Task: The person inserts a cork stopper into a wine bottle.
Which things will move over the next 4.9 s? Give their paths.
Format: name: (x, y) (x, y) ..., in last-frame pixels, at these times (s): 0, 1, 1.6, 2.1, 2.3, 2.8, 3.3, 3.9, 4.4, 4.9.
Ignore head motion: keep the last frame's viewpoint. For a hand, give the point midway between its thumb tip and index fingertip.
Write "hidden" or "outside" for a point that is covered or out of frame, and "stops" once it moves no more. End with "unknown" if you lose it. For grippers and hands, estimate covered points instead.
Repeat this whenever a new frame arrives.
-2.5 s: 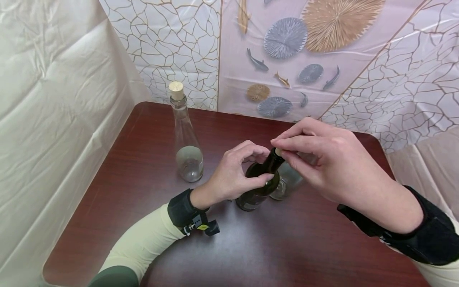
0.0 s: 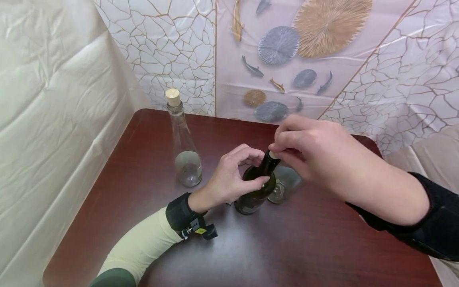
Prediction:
dark green wine bottle: (256, 187) (248, 153) (245, 148) stops
cork stopper: (275, 153) (262, 105) (257, 103) stops
left hand: (271, 169) (261, 127) (256, 124) (245, 141) (231, 164) (208, 189) (202, 188) stops
right hand: (279, 153) (274, 192) (279, 201) (276, 198) (272, 199) (272, 204) (265, 205) (238, 191) (232, 194) (232, 197)

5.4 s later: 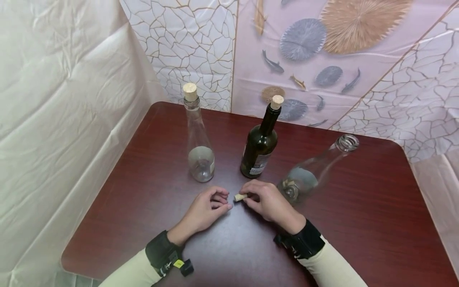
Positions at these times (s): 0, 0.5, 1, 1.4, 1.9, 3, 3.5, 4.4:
cork stopper: (241, 197) (244, 196) (242, 196) (242, 195) (244, 198) (248, 198) (259, 208) (269, 216)
left hand: (234, 199) (249, 195) (246, 195) (246, 195) (249, 198) (251, 197) (286, 181) (338, 157)
right hand: (246, 196) (250, 197) (249, 197) (256, 189) (253, 192) (255, 196) (266, 205) (275, 213)

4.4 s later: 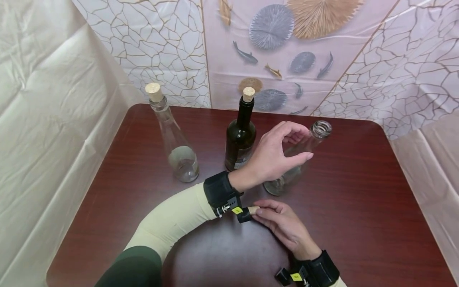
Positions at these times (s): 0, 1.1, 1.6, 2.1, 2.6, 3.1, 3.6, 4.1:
clear glass bottle: (293, 163) (263, 177) (252, 181) (244, 186) stops
cork stopper: (254, 210) (252, 223) (262, 215) (264, 213) (269, 196) (267, 181) (273, 166) (263, 151)
left hand: (313, 145) (275, 160) (263, 166) (252, 171) (251, 174) stops
right hand: (260, 206) (258, 217) (269, 209) (271, 207) (277, 189) (275, 175) (281, 159) (271, 142)

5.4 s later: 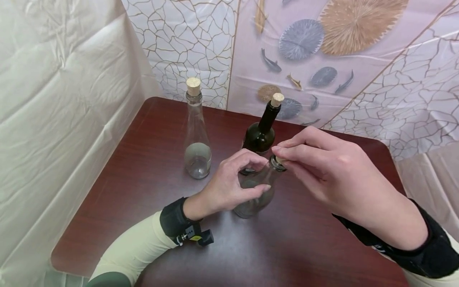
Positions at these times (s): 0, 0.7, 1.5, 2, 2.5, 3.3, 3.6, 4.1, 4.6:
clear glass bottle: (257, 188) (258, 190) (257, 191) (258, 191) (258, 191) (262, 191) (265, 190) (273, 185) (279, 182)
cork stopper: (280, 159) (282, 157) (283, 158) (284, 158) (283, 157) (285, 153) (288, 152) (298, 148) (305, 145)
left hand: (272, 176) (273, 176) (273, 176) (273, 177) (273, 176) (275, 176) (277, 175) (287, 172) (294, 169)
right hand: (283, 160) (286, 160) (293, 157) (293, 158) (291, 161) (331, 178) (327, 191) (326, 199) (318, 205)

